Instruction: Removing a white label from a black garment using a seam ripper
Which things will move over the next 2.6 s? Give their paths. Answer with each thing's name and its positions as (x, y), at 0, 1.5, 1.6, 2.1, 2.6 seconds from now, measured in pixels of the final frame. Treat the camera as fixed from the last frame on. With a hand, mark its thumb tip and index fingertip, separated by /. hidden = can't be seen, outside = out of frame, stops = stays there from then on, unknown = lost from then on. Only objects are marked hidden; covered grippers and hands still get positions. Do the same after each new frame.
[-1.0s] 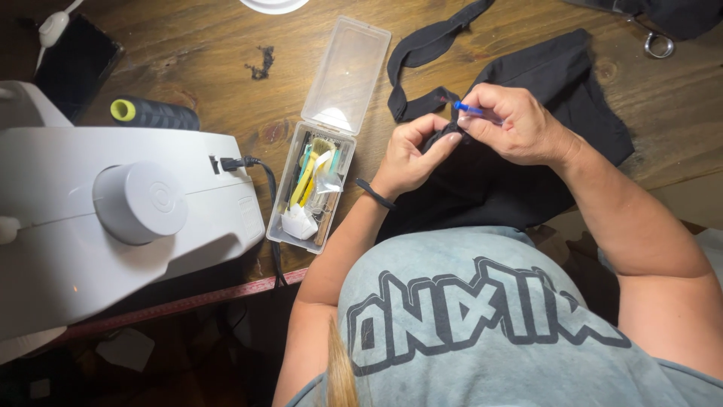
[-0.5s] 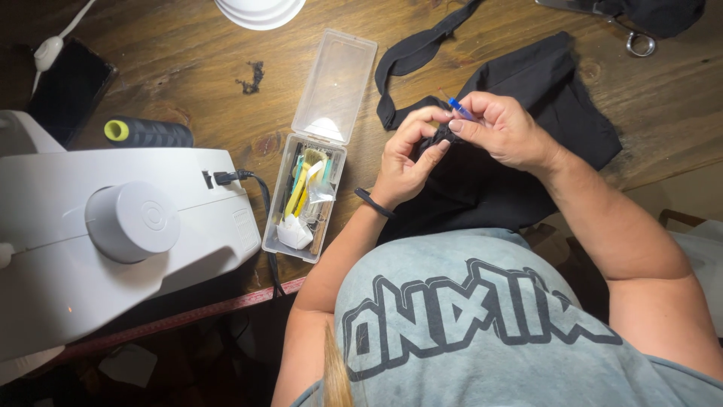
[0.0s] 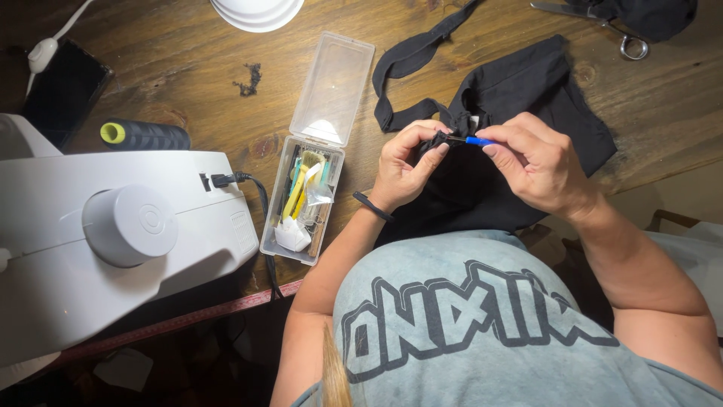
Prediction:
blue seam ripper: (477, 141) (490, 134) (475, 141) outside hidden
black garment with white label: (497, 147) (509, 150) (511, 152) (517, 153) (531, 157)
long black fabric strip: (401, 58) (401, 58) (401, 58) (434, 58) (475, 36)
left hand: (448, 146)/(447, 143) (455, 156)/(456, 154) (455, 153)/(453, 154) (438, 138)/(439, 132) (469, 173)/(476, 164)
right hand: (486, 141)/(480, 134) (468, 142)/(470, 123) (457, 138)/(457, 136) outside outside

